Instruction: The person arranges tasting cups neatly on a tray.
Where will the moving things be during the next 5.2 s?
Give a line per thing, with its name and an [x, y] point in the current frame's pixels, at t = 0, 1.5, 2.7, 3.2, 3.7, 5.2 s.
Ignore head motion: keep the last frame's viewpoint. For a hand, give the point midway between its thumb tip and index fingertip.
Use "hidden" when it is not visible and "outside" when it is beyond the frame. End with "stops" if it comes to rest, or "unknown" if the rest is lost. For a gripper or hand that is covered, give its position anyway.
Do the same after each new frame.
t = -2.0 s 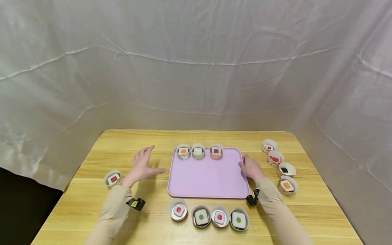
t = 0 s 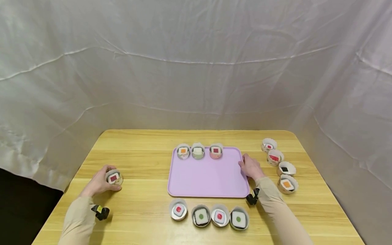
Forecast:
paper cup with dark red-centered sushi: [114, 178] [120, 173] [140, 163] [151, 161] [164, 158] [198, 146]
left hand: [119, 178] [124, 173] [144, 163] [156, 160] [168, 158] [201, 148]

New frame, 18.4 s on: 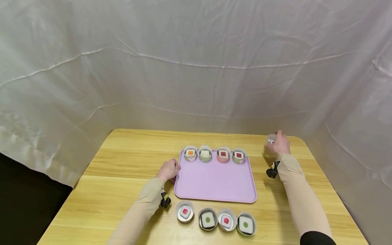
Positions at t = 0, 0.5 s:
paper cup with white sushi and bright red center: [273, 141] [267, 134]
right hand: [272, 139] [267, 131]

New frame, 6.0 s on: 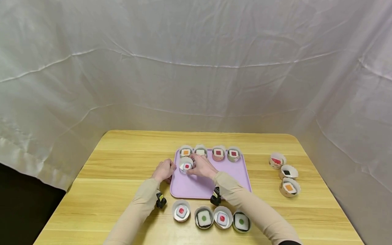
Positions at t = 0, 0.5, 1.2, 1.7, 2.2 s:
right hand: [189, 165] [189, 165] [193, 165] [199, 162] [212, 156]

